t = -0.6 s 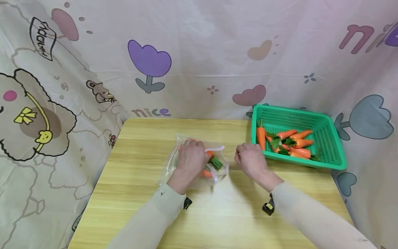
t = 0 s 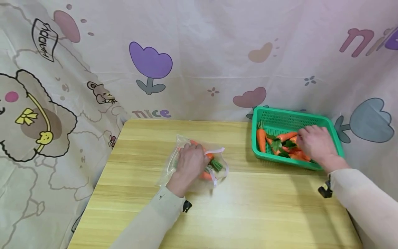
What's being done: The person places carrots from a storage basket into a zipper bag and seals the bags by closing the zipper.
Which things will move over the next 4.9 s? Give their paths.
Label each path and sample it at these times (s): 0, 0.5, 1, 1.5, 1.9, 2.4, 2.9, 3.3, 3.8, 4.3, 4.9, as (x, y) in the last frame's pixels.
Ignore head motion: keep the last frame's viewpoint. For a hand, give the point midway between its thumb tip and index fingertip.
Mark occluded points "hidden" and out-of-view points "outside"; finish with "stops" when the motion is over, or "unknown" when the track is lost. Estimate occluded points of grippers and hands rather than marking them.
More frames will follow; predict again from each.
carrot with green top: (301, 146) (301, 146) (298, 145) (288, 143) (285, 140) (284, 138) (285, 136) (277, 137) (232, 165) (213, 160) (213, 161)
right hand: (297, 139) (311, 144) (302, 143) (294, 145) (289, 141) (291, 142) (294, 140) (283, 140) (236, 167) (211, 162) (217, 164)

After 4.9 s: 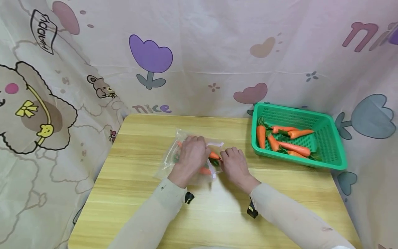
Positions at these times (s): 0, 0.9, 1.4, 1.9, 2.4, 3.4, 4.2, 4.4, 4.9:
clear zipper bag: (191, 156) (188, 157) (186, 158) (196, 155) (200, 154) (204, 154) stops
left hand: (201, 150) (199, 149) (192, 147) (185, 140) (190, 145) (193, 147) stops
right hand: (217, 160) (215, 174) (209, 180) (215, 148) (223, 155) (235, 148) (300, 126) (303, 132) (306, 145)

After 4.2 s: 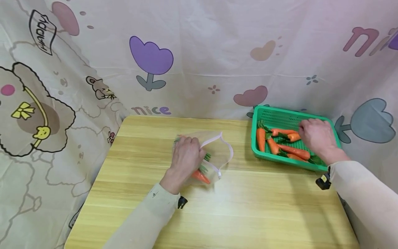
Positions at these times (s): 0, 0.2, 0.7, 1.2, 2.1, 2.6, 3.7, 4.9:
clear zipper bag: (203, 157) (204, 157) (204, 157) (203, 157) (203, 157) (202, 158) (198, 158) (191, 157)
long carrot with green top: (295, 152) (295, 152) (295, 152) (294, 150) (298, 137) (284, 132) (216, 153) hidden
right hand: (300, 129) (303, 135) (306, 148) (305, 151) (308, 143) (293, 137) (221, 154) (202, 160)

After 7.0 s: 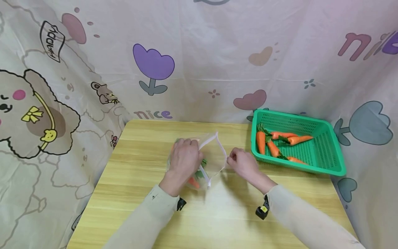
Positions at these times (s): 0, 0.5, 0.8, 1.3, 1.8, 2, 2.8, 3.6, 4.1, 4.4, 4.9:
carrot with green top: (299, 140) (299, 140) (299, 140) (299, 140) (299, 140) (299, 140) (285, 139) (295, 138) (296, 136) (296, 136) (281, 132)
right hand: (227, 160) (277, 141) (285, 141) (295, 140) (313, 134) (309, 134) (291, 148) (305, 144) (307, 140) (308, 138) (292, 137)

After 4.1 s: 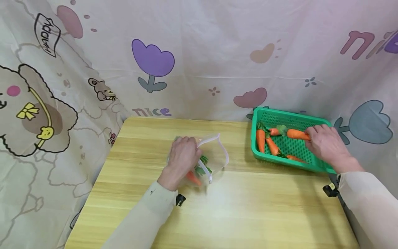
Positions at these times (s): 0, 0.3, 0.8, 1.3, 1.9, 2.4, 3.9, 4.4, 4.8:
carrot with green top: (298, 135) (299, 135) (286, 132) (248, 145) (218, 146) hidden hidden hidden hidden
left hand: (192, 152) (191, 152) (192, 151) (191, 150) (196, 150) (200, 150) (196, 151) stops
right hand: (307, 139) (308, 137) (293, 136) (255, 149) (223, 151) (208, 150) (220, 159) (254, 140) (288, 130)

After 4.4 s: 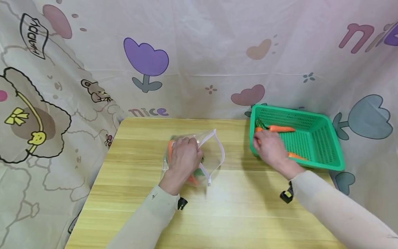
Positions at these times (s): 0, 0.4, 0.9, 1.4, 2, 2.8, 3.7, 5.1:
carrot with green top: (281, 129) (281, 129) (281, 129) (277, 128) (278, 130) (282, 137) (257, 139) (204, 155)
right hand: (252, 139) (287, 127) (292, 126) (286, 131) (286, 133) (292, 140) (270, 143) (208, 155)

